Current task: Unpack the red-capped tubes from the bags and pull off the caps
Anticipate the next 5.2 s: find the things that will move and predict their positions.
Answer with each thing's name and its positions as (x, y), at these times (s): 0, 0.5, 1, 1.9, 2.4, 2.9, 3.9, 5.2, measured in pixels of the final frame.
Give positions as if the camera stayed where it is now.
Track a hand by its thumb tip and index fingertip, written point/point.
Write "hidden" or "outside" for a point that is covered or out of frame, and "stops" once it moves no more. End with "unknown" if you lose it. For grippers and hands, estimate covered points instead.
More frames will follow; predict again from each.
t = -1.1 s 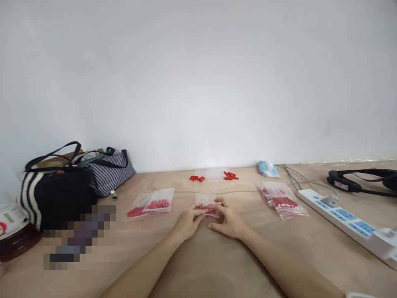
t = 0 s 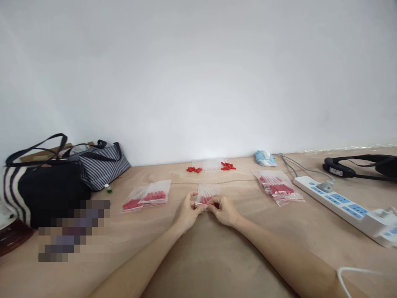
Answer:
clear zip bag: (208, 195) (203, 198) (208, 206) (204, 206) (204, 208) (203, 207) (198, 204) (198, 205)
bunch of red-capped tubes: hidden hidden hidden hidden (206, 205) (213, 202) (228, 194) (225, 195)
left hand: (207, 205)/(199, 195) (208, 209)/(202, 196) (201, 208)/(204, 196) (204, 212)/(206, 198) (204, 213)/(206, 199) (202, 213)/(205, 198) (193, 212)/(194, 198) (194, 213)/(196, 199)
right hand: (207, 205)/(205, 211) (211, 200)/(209, 204) (224, 203)/(219, 203) (212, 214)/(206, 202) (210, 217)/(209, 207) (211, 208)/(213, 206) (227, 200)/(224, 197) (223, 201)/(225, 197)

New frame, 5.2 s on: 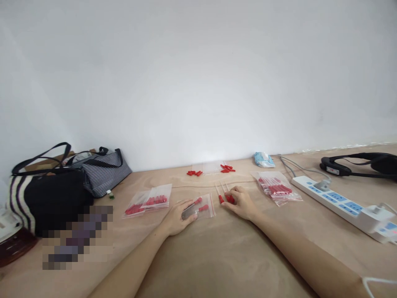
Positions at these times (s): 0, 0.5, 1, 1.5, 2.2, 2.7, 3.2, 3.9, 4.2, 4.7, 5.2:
clear zip bag: (200, 208) (198, 212) (198, 213) (199, 213) (197, 207) (194, 207) (193, 207) (193, 208) (194, 208) (194, 207) (192, 205)
pair of red-capped tubes: (199, 206) (199, 206) (202, 211) (206, 211) (233, 191) (236, 189) (234, 193) (236, 196) (233, 196) stops
left hand: (196, 216)/(197, 202) (197, 218)/(200, 204) (198, 220)/(201, 204) (198, 221)/(200, 206) (194, 215)/(194, 202) (208, 223)/(210, 204) unknown
right hand: (224, 203)/(225, 199) (204, 211)/(208, 208) (204, 214)/(207, 208) (204, 216)/(208, 211) (234, 195)/(232, 192) (239, 191)/(232, 189) (232, 192)/(231, 189) (236, 203)/(232, 196) (234, 203)/(227, 198) (229, 204)/(229, 200) (223, 216)/(222, 216)

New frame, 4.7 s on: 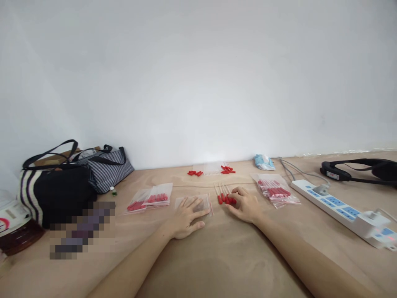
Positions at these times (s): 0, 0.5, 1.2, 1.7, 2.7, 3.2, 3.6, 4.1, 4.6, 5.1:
clear zip bag: (194, 205) (192, 203) (141, 170) (138, 200) stops
clear zip bag: (158, 195) (158, 195) (158, 195) (162, 194) (198, 199) (199, 199) (200, 199) (199, 201) (200, 212) (200, 214)
left hand: (205, 225)/(210, 212) (197, 211)/(198, 205) (144, 177)/(143, 178) (155, 206)/(164, 197) (206, 211)/(206, 213) (206, 214)/(206, 215) (206, 212)/(211, 213) (201, 207)/(203, 211) (196, 215)/(202, 209) (196, 224)/(201, 211)
right hand: (228, 204)/(228, 200) (222, 216)/(221, 216) (223, 215)/(221, 216) (223, 215)/(222, 216) (212, 212)/(211, 211) (210, 211)/(208, 214) (212, 210)/(208, 214) (207, 214)/(207, 219) (212, 216)/(210, 220) (214, 216)/(209, 209)

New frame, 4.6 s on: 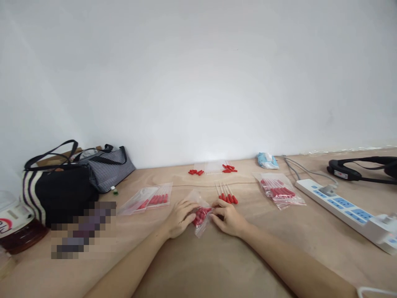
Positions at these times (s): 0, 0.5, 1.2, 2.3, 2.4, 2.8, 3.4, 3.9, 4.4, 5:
bunch of red-capped tubes: hidden hidden (204, 214) (216, 208) (216, 208) (221, 205) (247, 188) (244, 195) (242, 199) (241, 199)
left hand: (196, 216)/(203, 209) (196, 225)/(201, 212) (197, 223)/(201, 209) (196, 220)/(201, 205) (196, 220)/(201, 205) (196, 219)/(200, 206) stops
right hand: (213, 217)/(211, 221) (215, 217)/(209, 209) (208, 228)/(203, 210) (220, 213)/(219, 206) (218, 211)/(219, 204) (218, 202)/(222, 200) (244, 187)/(247, 189) (243, 191)/(245, 192) (244, 193)/(246, 194) (245, 215)/(239, 193)

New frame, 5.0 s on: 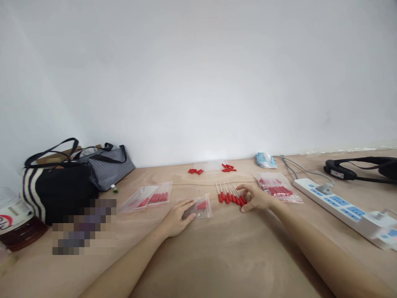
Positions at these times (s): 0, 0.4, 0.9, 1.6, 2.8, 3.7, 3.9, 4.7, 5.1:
pair of red-capped tubes: (200, 206) (200, 206) (200, 206) (204, 209) (231, 191) (230, 195) stops
left hand: (195, 215)/(197, 203) (195, 214)/(197, 202) (195, 217)/(198, 204) (195, 222)/(199, 203) (194, 221)/(198, 203) (194, 220)/(197, 203) (194, 219)/(199, 201) (197, 208)/(202, 197) (193, 203)/(193, 198)
right hand: (244, 213)/(238, 191) (235, 202)/(238, 194) (209, 208)/(208, 208) (208, 215)/(208, 212) (232, 192)/(229, 192) (229, 195)/(230, 193) (235, 195)/(234, 194) (234, 197)/(237, 200) (232, 197)/(235, 196)

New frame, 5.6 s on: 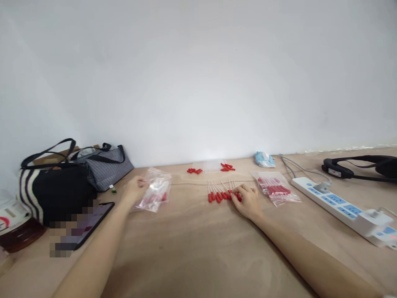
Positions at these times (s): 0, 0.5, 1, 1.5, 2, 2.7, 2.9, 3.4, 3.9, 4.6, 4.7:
clear zip bag: (153, 189) (135, 190) (132, 198) stops
clear zip bag: (159, 195) (159, 195) (164, 193) (189, 197) (190, 200) (188, 199) (188, 201) (193, 213) stops
left hand: (151, 185)/(148, 183) (147, 205)/(151, 199) (161, 202)/(166, 204) (192, 207)/(193, 210) (193, 212)/(192, 216) (195, 210)/(196, 214) (191, 207)/(192, 212) (187, 208)/(194, 199) (194, 226)/(196, 206) (194, 223)/(193, 209) (194, 222)/(193, 209)
right hand: (234, 195)/(233, 196) (234, 195)/(232, 196) (234, 196)/(232, 197) (218, 214)/(216, 215) (202, 208)/(199, 209) (200, 211)/(199, 215) (199, 215)/(198, 219) (203, 221)/(203, 225) (202, 218)/(198, 211) (203, 213)/(195, 211) (203, 211)/(196, 210)

